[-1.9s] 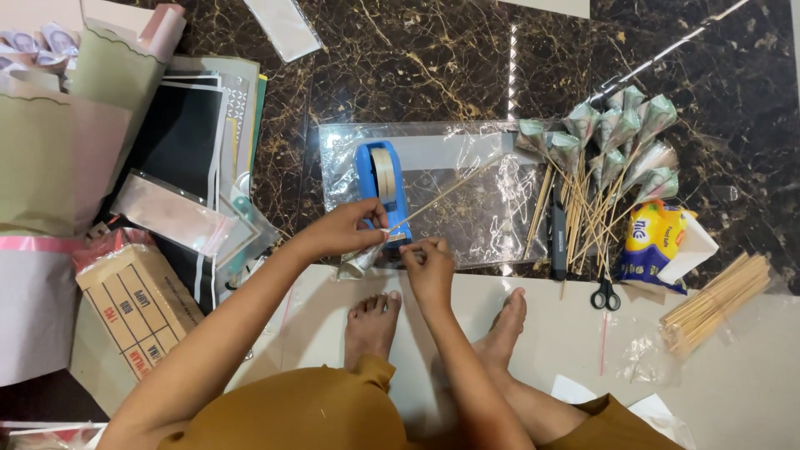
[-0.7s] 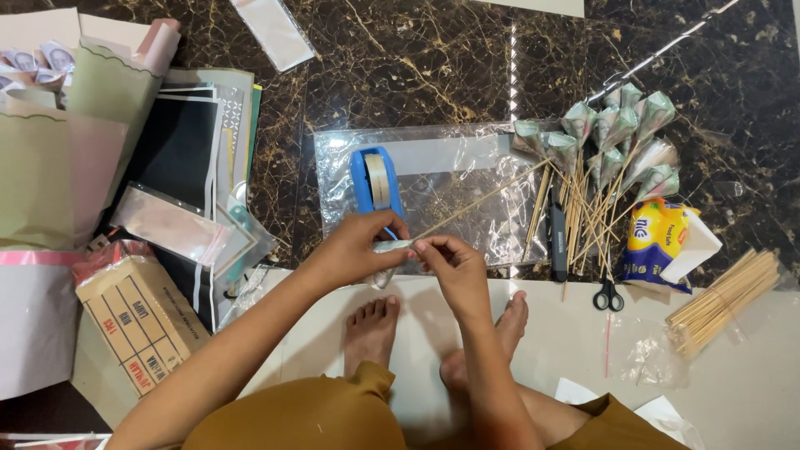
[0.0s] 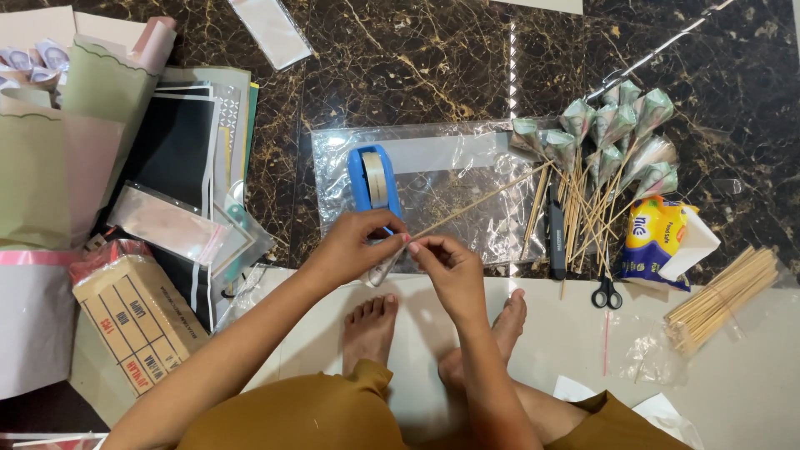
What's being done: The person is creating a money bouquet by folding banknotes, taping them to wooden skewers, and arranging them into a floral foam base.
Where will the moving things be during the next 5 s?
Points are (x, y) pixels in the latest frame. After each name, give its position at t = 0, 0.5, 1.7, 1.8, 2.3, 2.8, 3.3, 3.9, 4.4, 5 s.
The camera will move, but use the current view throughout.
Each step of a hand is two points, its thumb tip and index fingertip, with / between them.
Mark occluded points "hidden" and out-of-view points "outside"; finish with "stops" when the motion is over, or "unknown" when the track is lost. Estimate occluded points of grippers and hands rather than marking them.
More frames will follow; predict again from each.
folded banknote flower on skewer: (385, 262) (383, 279) (385, 315) (385, 315) (391, 287) (395, 288) (390, 314) (406, 269) (404, 289) (402, 317)
left hand: (401, 242)/(404, 239) (406, 248)/(411, 239) (420, 288)/(409, 268) (420, 288)/(409, 268) (421, 279)/(403, 267) (422, 277)/(418, 267) (417, 285)/(412, 269) (419, 293)/(425, 252) (417, 300)/(423, 273) (417, 305)/(430, 297)
right hand: (412, 249)/(415, 247) (418, 253)/(448, 211) (433, 294)/(429, 270) (433, 294)/(429, 275) (429, 275)/(428, 257) (430, 274)/(432, 269) (429, 286)/(429, 276) (435, 269)/(438, 259) (437, 280)/(443, 269) (436, 289)/(428, 270)

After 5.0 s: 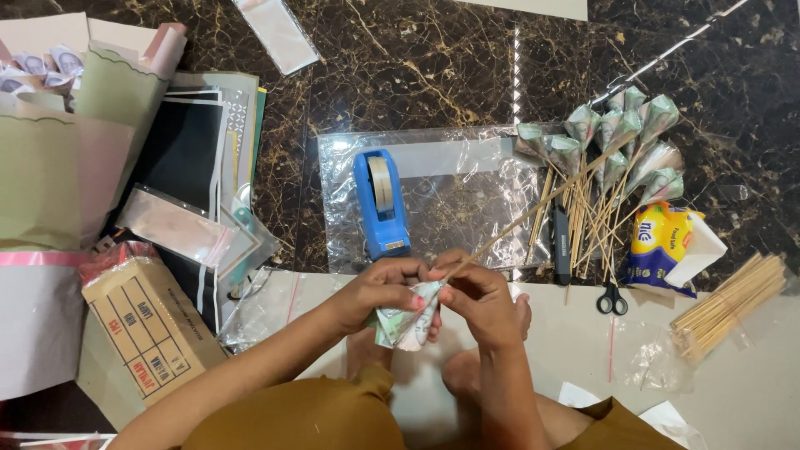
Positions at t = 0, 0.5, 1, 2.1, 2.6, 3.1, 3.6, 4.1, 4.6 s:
floral foam block in brown paper wrap: (148, 321) (148, 321) (148, 321) (148, 321) (139, 339) (142, 326) (285, 320) (312, 335) (322, 337)
folded banknote flower on skewer: (408, 319) (407, 320) (422, 285) (676, 163) (667, 194) (680, 206) (692, 203) stops
left hand: (422, 308)/(435, 300) (423, 303)/(440, 295) (425, 288)/(427, 266) (376, 267)/(380, 259) (137, 273)/(52, 290) (158, 293)/(100, 243) (356, 365)/(378, 282) (353, 378)/(381, 285) (363, 379)/(387, 293)
right hand: (441, 293)/(433, 274) (446, 290)/(440, 279) (458, 267)/(470, 260) (606, 266)/(624, 261) (573, 259)/(588, 250) (589, 247)/(606, 237) (379, 390)/(379, 283) (394, 382)/(386, 315) (407, 391)/(398, 323)

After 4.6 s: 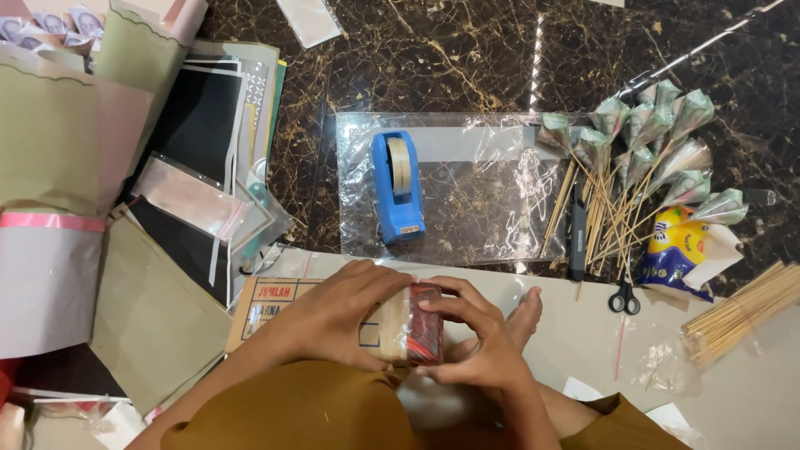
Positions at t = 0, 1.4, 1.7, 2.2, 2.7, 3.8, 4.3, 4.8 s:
blue tape dispenser: (399, 185) (364, 120) (351, 130) (346, 144) stops
floral foam block in brown paper wrap: (344, 320) (325, 288) (338, 276) (475, 282) (538, 349) (486, 325) (498, 332) (493, 345)
left hand: (381, 365)/(410, 280) (346, 328)/(324, 243) (349, 322)/(306, 228) (459, 310)/(448, 240) (501, 373)/(544, 272) (477, 335)/(480, 267) (490, 347)/(483, 277) (483, 357)/(476, 286)
right hand: (424, 379)/(419, 311) (359, 166)/(394, 148) (343, 190)/(383, 156) (472, 323)/(524, 251) (515, 379)/(562, 332) (452, 314)/(481, 279) outside outside

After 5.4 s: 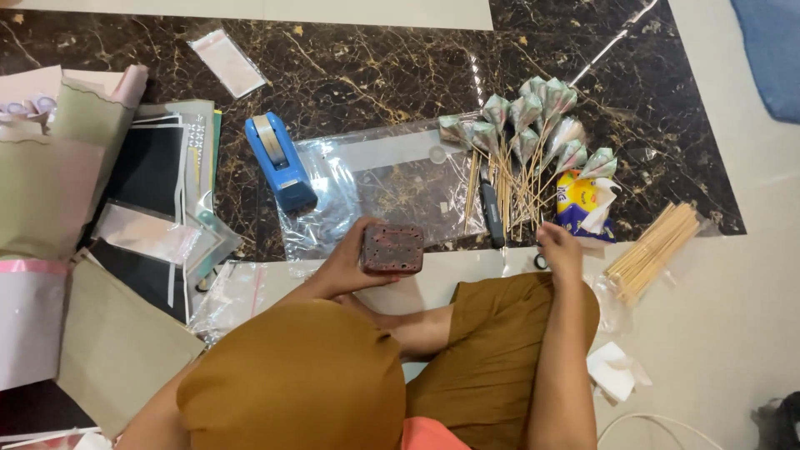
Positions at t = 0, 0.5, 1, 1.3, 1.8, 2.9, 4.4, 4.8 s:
folded banknote flower on skewer: (525, 111) (522, 111) (514, 109) (673, 149) (590, 74) (470, 92) (441, 116) (451, 119)
right hand: (539, 232)/(546, 225) (529, 225)/(534, 216) (525, 225)/(526, 221) (511, 222)/(510, 219) (388, 224)/(392, 224) stops

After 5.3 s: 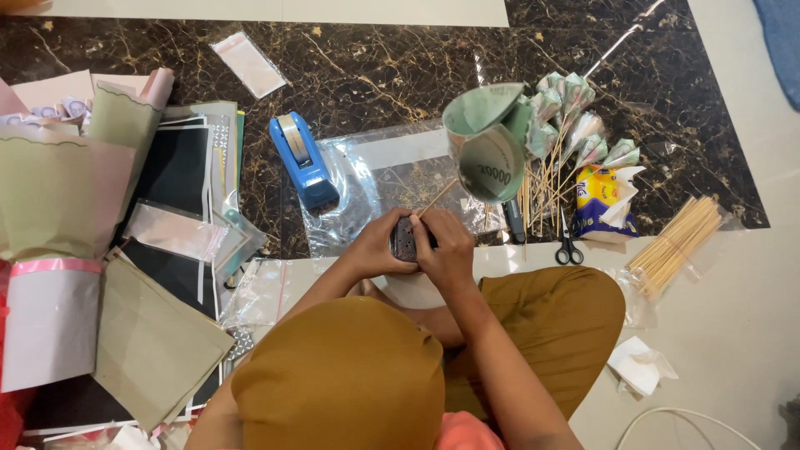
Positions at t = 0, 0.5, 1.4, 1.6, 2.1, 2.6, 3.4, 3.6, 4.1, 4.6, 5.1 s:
floral foam block in brown paper wrap: (406, 241) (406, 243) (423, 243) (422, 241) (423, 240) (422, 238) (422, 237) (422, 238) (421, 245) stops
folded banknote flower on skewer: (489, 141) (492, 143) (477, 165) (468, 172) (483, 198) (478, 193) (495, 152) (495, 147) (491, 152) (440, 137) (445, 129)
folded banknote flower on skewer: hidden hidden hidden hidden hidden hidden (738, 129) (718, 112) (618, 116) (600, 112) (684, 141)
left hand: (420, 269)/(416, 218) (418, 269)/(416, 218) (423, 274)/(420, 220) (424, 272)/(419, 218) (424, 273)/(423, 215) (423, 270)/(423, 214) (424, 274)/(424, 200) (429, 250)/(429, 206) (415, 226)/(422, 220) stops
right hand: (413, 215)/(415, 219) (415, 217)/(419, 219) (486, 232)/(490, 225) (504, 204)/(509, 193) (540, 187)/(541, 180) (531, 193)/(532, 194) (533, 199)/(528, 197) (492, 197)/(479, 200) (461, 202)/(456, 194) (447, 207)/(450, 202) (458, 207)/(457, 205)

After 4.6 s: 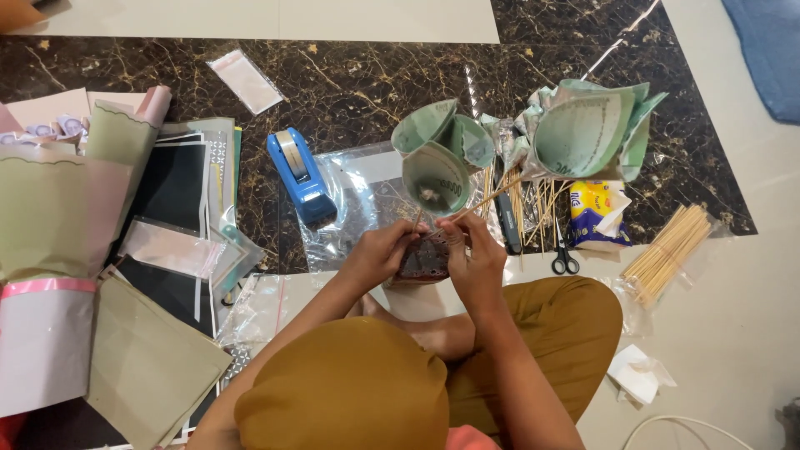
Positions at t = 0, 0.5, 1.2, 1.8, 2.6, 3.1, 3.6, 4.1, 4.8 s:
folded banknote flower on skewer: (439, 153) (444, 145) (461, 155) (458, 152) (455, 152) (452, 150) (453, 147) (450, 146) (407, 113)
folded banknote flower on skewer: (592, 130) (673, 157) (630, 113) (658, 106) (654, 109) (656, 119) (628, 123) (604, 130) (594, 126)
right hand: (447, 221)/(449, 216) (458, 221)/(456, 219) (461, 221)/(461, 226) (470, 217)/(466, 220) (452, 224)/(455, 229) (453, 224)/(452, 230) (448, 226)/(451, 229) (445, 227)/(446, 228) (444, 227)/(444, 232)

